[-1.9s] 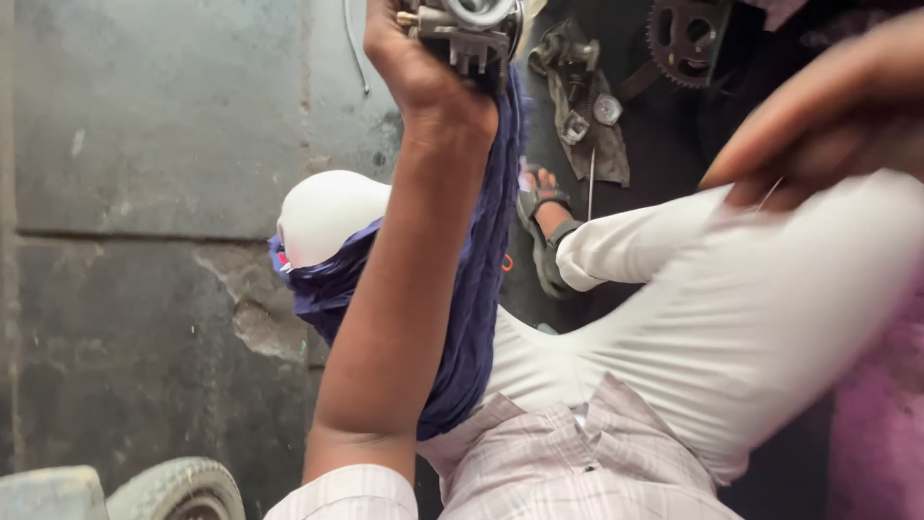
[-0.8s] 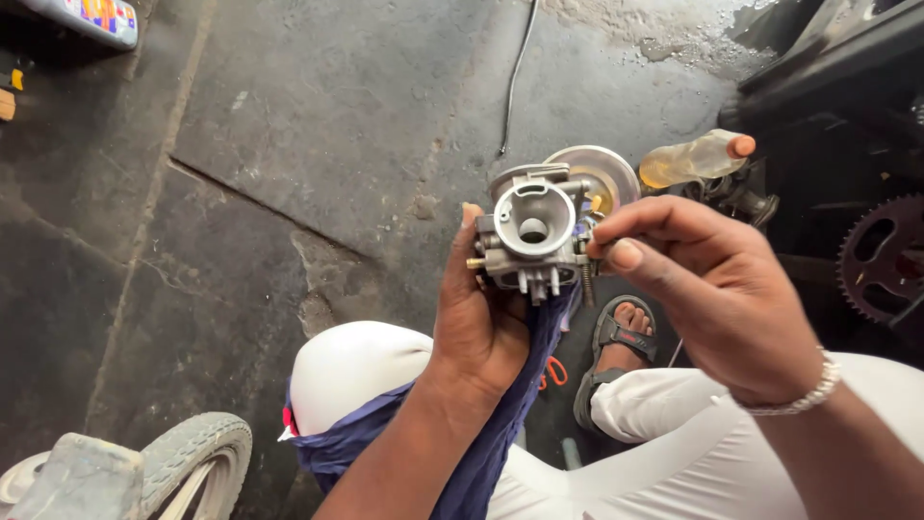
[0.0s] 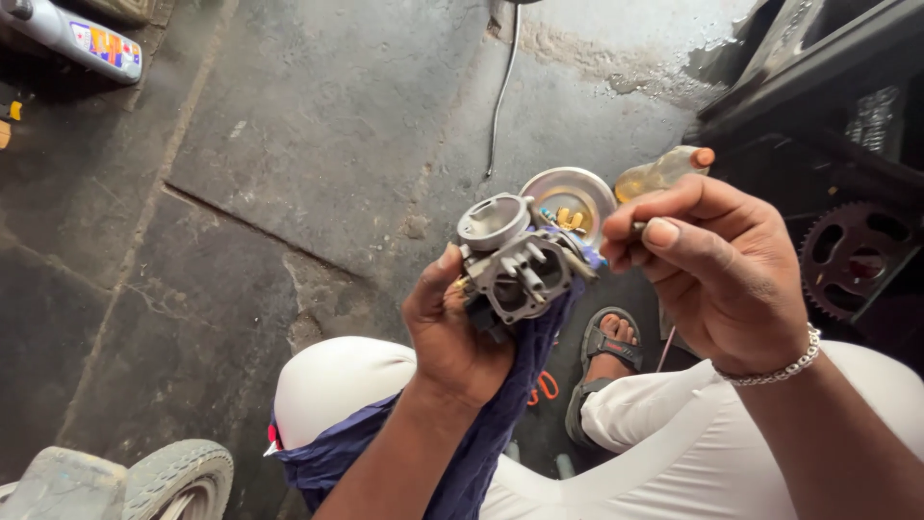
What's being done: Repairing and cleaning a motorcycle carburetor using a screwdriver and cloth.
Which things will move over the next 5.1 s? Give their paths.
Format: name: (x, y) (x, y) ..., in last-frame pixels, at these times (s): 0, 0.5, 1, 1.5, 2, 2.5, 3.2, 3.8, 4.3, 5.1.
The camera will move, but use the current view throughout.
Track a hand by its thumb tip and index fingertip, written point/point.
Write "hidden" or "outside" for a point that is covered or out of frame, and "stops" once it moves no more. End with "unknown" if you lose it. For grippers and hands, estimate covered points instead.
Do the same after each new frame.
metal carburetor body: (513, 264) (507, 264) (502, 261) (500, 259) (505, 262) (505, 261) (513, 256) (505, 265) (509, 265) (454, 229)
dark blue cloth: (498, 412) (493, 416) (488, 424) (496, 410) (500, 405) (491, 415) (483, 429) (491, 421) (502, 408) (488, 393)
short brass needle jet: (637, 230) (639, 246) (576, 280) (647, 322) (674, 374) (568, 279) (560, 278) hidden hidden hidden
left hand: (449, 251)/(507, 227) (450, 251)/(494, 225) (436, 251)/(478, 222) (435, 252)/(482, 222) (443, 251)/(481, 230) (440, 250)/(491, 224) (470, 254)/(506, 224) (444, 246)/(499, 218) (446, 244)/(502, 218) (393, 232)/(429, 207)
right hand: (663, 228)/(642, 227) (665, 243)/(641, 228) (593, 290)/(588, 246) (663, 319)/(641, 280) (688, 360)/(677, 325) (576, 290)/(591, 258) (565, 288)/(578, 254) (567, 283)/(582, 257) (570, 290)/(584, 266) (598, 228)/(605, 218)

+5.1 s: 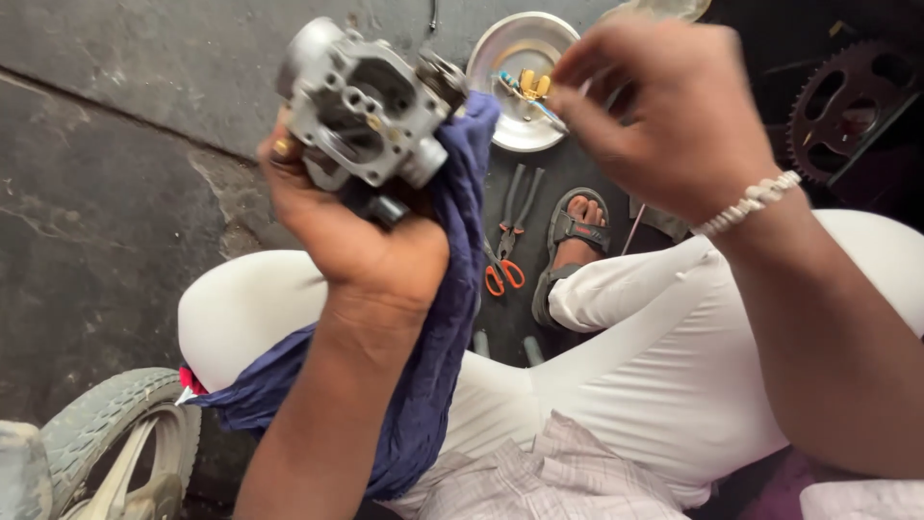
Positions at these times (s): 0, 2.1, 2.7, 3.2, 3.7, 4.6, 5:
metal carburetor body: (368, 116) hidden (439, 161) (447, 209) (406, 203) (388, 223) (402, 220)
dark blue cloth: (440, 318) hidden (574, 316) (523, 353) (527, 322) (508, 340) (509, 345)
long brass jet tube: hidden (611, 102) (651, 171) hidden hidden (638, 178) (571, 221)
right hand: (561, 93)/(570, 78) (626, 102)/(623, 106) (655, 232)/(658, 220) (576, 237)/(589, 176) (595, 214)/(584, 180) (656, 204)/(650, 168) (596, 238)/(586, 207)

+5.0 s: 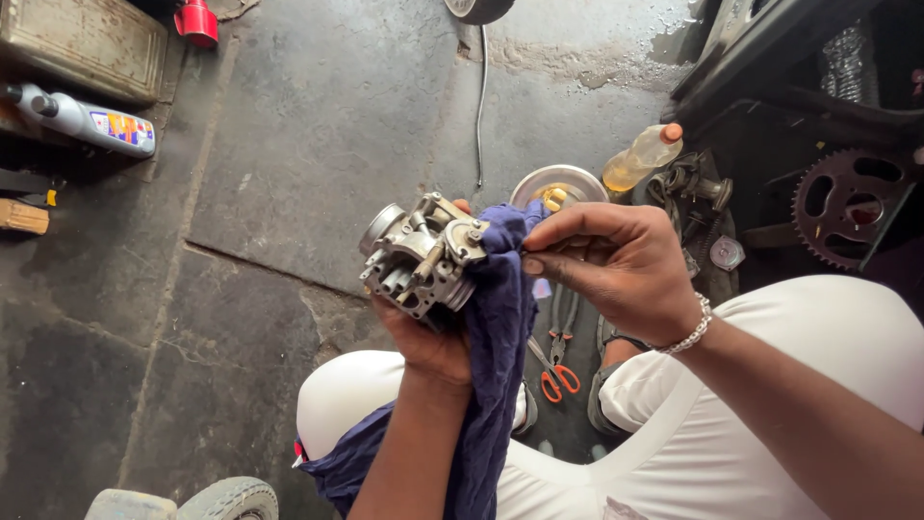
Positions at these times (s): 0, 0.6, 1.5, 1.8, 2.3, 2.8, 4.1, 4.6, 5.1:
metal carburetor body: (422, 260) (401, 258) (418, 259) (367, 259) (428, 271) (433, 279) (463, 269) (442, 268) (442, 270)
dark blue cloth: (495, 347) (484, 344) (489, 352) (460, 329) (494, 336) (496, 355) (519, 343) (501, 336) (501, 333)
left hand: (367, 263)/(444, 207) (353, 289)/(441, 211) (355, 272)/(434, 207) (328, 286)/(370, 223) (374, 274)/(423, 234) (380, 277)/(431, 235) (407, 268)/(442, 238) (390, 260)/(434, 228) (391, 259)/(444, 228)
right hand: (540, 262)/(531, 244) (552, 231)/(540, 223) (539, 256)/(544, 237) (582, 247)/(556, 226) (675, 507)/(670, 512) (697, 355)/(748, 374) (724, 443)/(707, 406) unknown

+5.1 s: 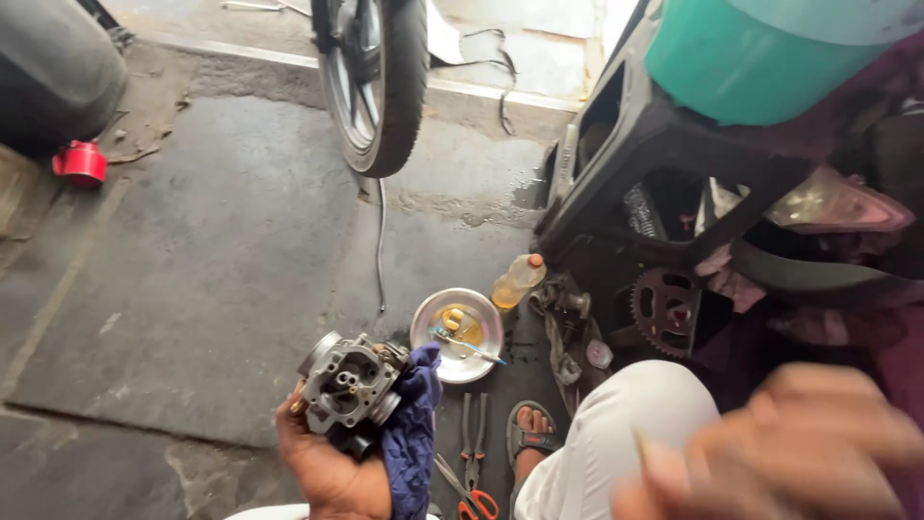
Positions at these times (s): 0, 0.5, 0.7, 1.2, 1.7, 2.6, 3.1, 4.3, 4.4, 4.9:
metal carburetor body: (348, 387) (352, 382) (374, 364) (383, 367) (377, 363) (381, 442) (413, 438) (384, 447) (385, 449) (356, 425)
dark blue cloth: (410, 441) (415, 443) (426, 463) outside outside outside (320, 417) (299, 417) (299, 416) outside
long brass jet tube: hidden (638, 354) (500, 313) (418, 366) (415, 352) hidden hidden hidden hidden hidden
left hand: (296, 383)/(347, 347) (298, 381)/(347, 338) (312, 367)/(345, 334) (324, 370)/(362, 332) (345, 372)/(365, 338) (434, 471)/(315, 452) (426, 445)/(401, 463) (414, 481)/(357, 444) (417, 482)/(356, 443) (403, 481)/(322, 411)

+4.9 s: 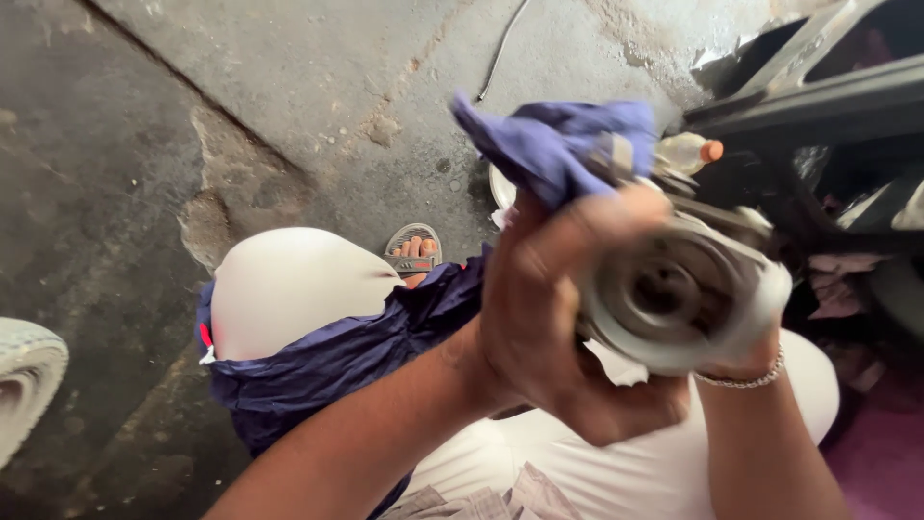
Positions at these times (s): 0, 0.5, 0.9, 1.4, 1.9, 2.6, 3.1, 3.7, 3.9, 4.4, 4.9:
metal carburetor body: (679, 274) (692, 166) (579, 117) (555, 123) (544, 125) (553, 119) (551, 119) (554, 105) (564, 87) (512, 126) (545, 121)
dark blue cloth: (440, 303) (562, 344) (603, 220) (593, 170) (582, 173) (591, 165) (590, 162) (592, 171) (591, 174) (529, 202) (558, 204)
long brass jet tube: hidden hidden (599, 122) (572, 148) (563, 151) (576, 148) (576, 149) (573, 130) (582, 103) hidden hidden
thin brass pilot jet: hidden hidden hidden hidden hidden hidden (581, 146) (624, 153) hidden hidden hidden
left hand: (675, 373)/(670, 230) (648, 222)/(621, 96) (543, 80)/(560, 69) (543, 72)/(530, 91) (533, 78)/(520, 96) (546, 68)/(528, 95) (542, 69)/(528, 99) (532, 58)/(531, 62) (540, 38)/(551, 35) (476, 90)/(496, 78) (510, 81)/(539, 73)
right hand: (700, 296)/(668, 232) (760, 223)/(711, 200) (722, 218)/(709, 213) (549, 162)/(550, 159) (546, 157)/(550, 158) (551, 166)/(557, 168) (585, 154)/(590, 155) (625, 166)/(624, 162) (720, 130)/(712, 110) unknown

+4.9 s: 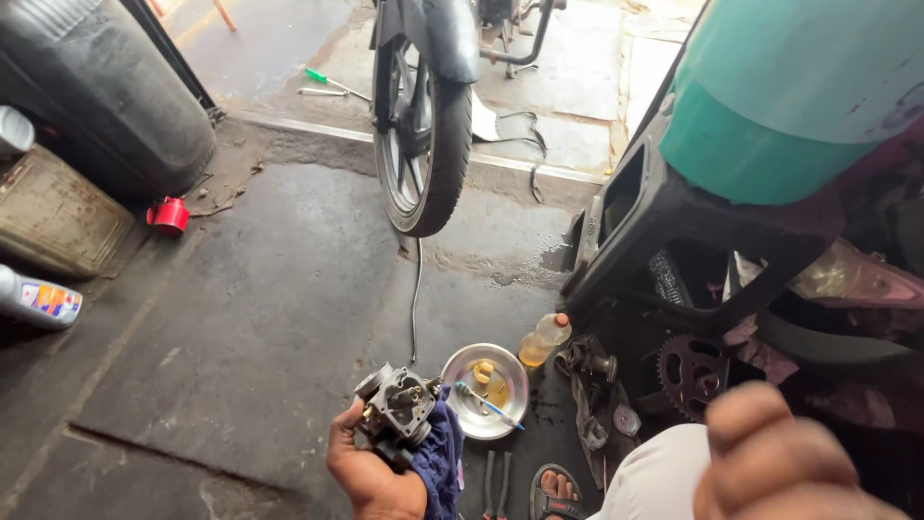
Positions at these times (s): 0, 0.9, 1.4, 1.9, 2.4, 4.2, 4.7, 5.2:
dark blue cloth: (439, 462) (424, 459) (434, 446) (440, 439) (427, 450) hidden (431, 453) (434, 453)
thin brass pilot jet: hidden (723, 406) (706, 362) (693, 327) (681, 298) (707, 361) (721, 349) (695, 334)
right hand: outside/(676, 492) (694, 476)/(747, 424) unknown

